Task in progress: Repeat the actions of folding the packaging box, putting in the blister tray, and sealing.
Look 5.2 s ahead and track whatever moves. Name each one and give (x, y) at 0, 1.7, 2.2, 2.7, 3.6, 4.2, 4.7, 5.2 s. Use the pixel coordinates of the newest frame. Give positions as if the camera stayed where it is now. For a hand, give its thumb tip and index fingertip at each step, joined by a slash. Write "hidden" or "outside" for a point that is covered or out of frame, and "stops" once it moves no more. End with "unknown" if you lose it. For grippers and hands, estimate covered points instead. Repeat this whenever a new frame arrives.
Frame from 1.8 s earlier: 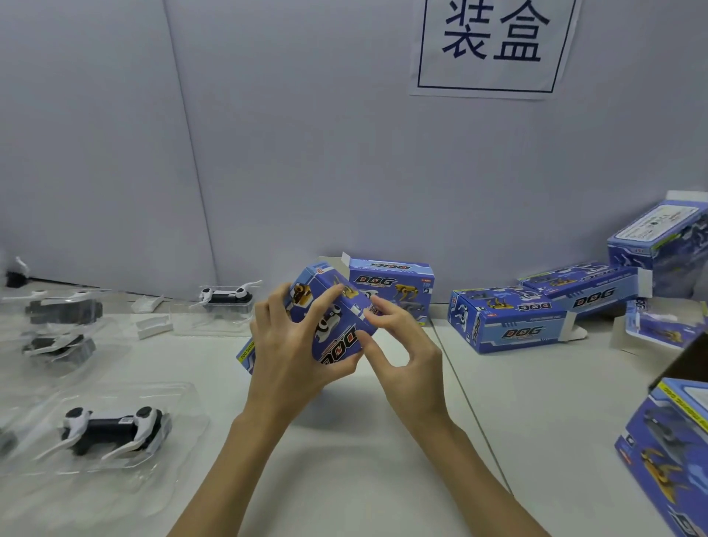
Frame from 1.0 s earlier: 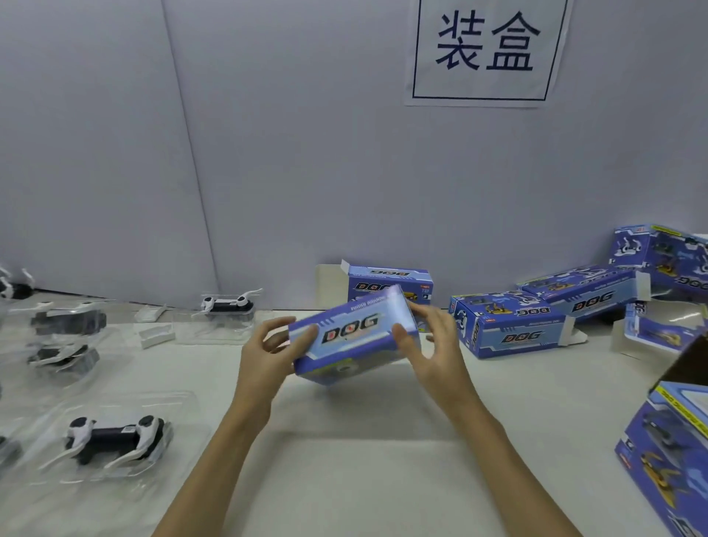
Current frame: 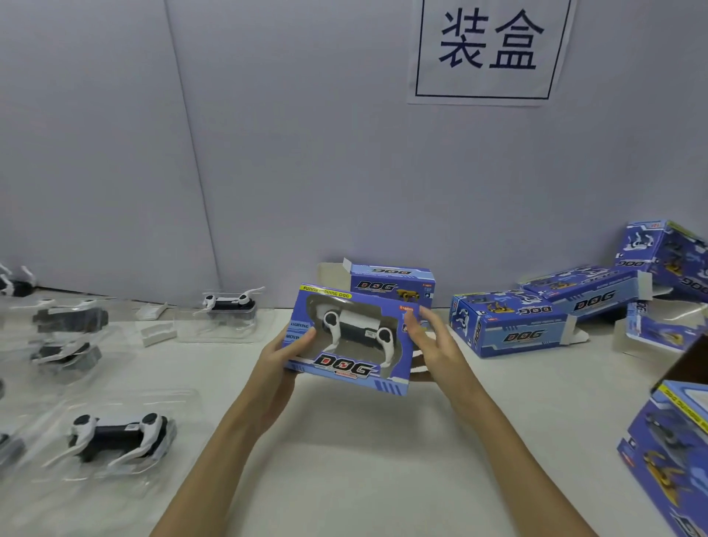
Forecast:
blue DOG toy box: (671, 456) (671, 456) (508, 353) (411, 291) (391, 370) (384, 377) stops
left hand: (315, 332)/(323, 321) (491, 337)/(496, 318) unknown

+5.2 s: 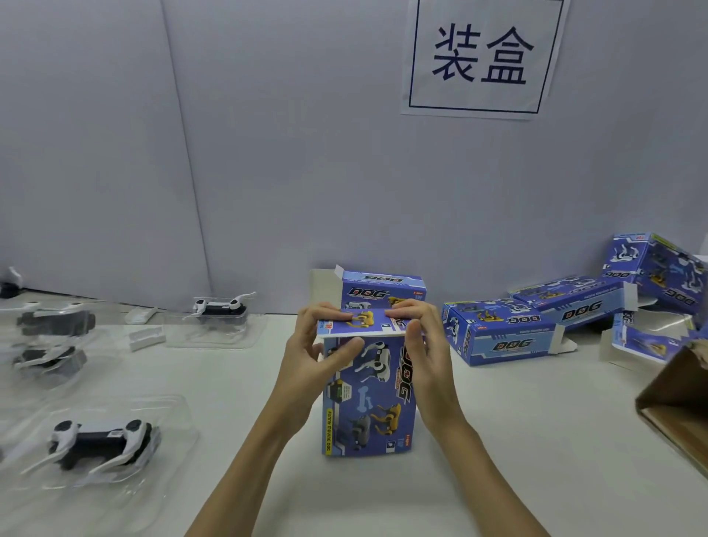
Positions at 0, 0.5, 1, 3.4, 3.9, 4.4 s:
blue DOG toy box: (368, 385) (371, 384) (366, 385) hidden (269, 343) (317, 327)
clear blister tray with robot dog: (100, 450) (100, 450) (100, 450) (206, 290) (316, 334) (394, 366)
right hand: (414, 314)/(391, 308) (415, 314)/(394, 303) (403, 321)/(394, 305) (226, 286)/(257, 252) unknown

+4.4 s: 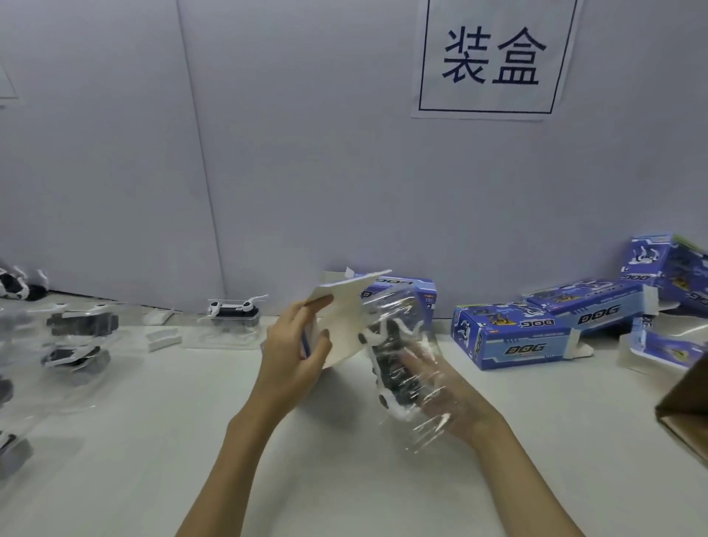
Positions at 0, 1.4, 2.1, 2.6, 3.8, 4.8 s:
blue DOG toy box: (326, 330) (311, 344) (314, 351) (322, 353) (335, 359) (385, 392)
left hand: (321, 332)/(332, 295) (331, 346)/(342, 311) (353, 364)/(364, 333) (387, 378)/(375, 347) (380, 367)/(396, 346) (380, 339)/(362, 323)
right hand: (399, 356)/(383, 344) (403, 355)/(406, 318) (392, 366)/(400, 323) (436, 350)/(424, 330) (407, 355)/(396, 343) (420, 317)/(400, 307)

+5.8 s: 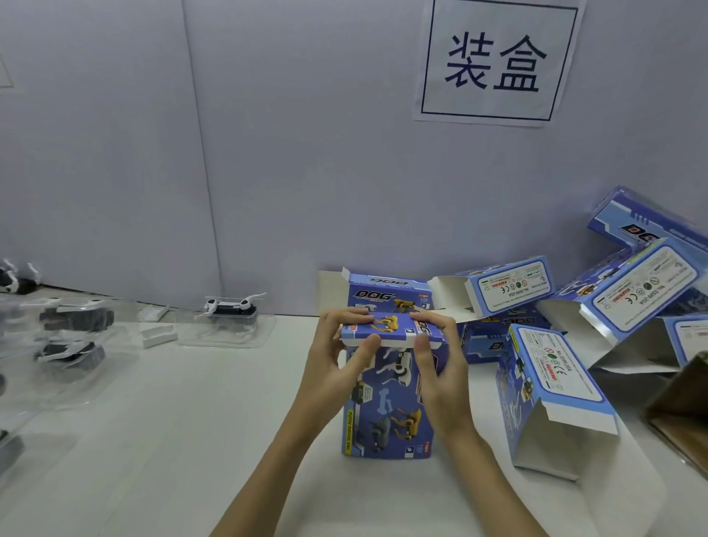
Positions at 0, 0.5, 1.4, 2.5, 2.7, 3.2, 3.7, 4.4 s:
blue DOG toy box: (388, 390) (337, 348) (333, 360) (331, 355) (330, 353) (338, 348) (335, 347) (361, 362)
left hand: (373, 335)/(363, 318) (393, 378)/(368, 307) (385, 392)/(383, 338) (399, 364)/(376, 315) (393, 360)/(373, 313) (391, 366)/(370, 312) (388, 367)/(367, 316) (358, 368)/(330, 332)
right hand: (424, 329)/(418, 314) (393, 331)/(398, 337) (392, 344)/(386, 308) (409, 327)/(395, 306) (392, 332)/(390, 304) (392, 342)/(402, 317) (386, 341)/(391, 315) (377, 357)/(401, 303)

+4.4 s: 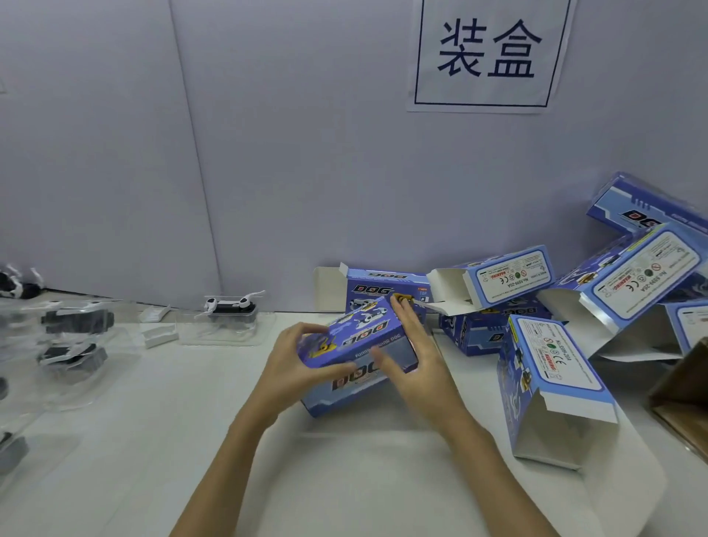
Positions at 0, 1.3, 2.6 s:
blue DOG toy box: (357, 357) (351, 343) outside
left hand: (354, 363)/(326, 328) (317, 331)/(317, 326) (282, 323)/(317, 336)
right hand: (373, 351)/(396, 297) (402, 333)/(405, 340) (469, 308)/(469, 299)

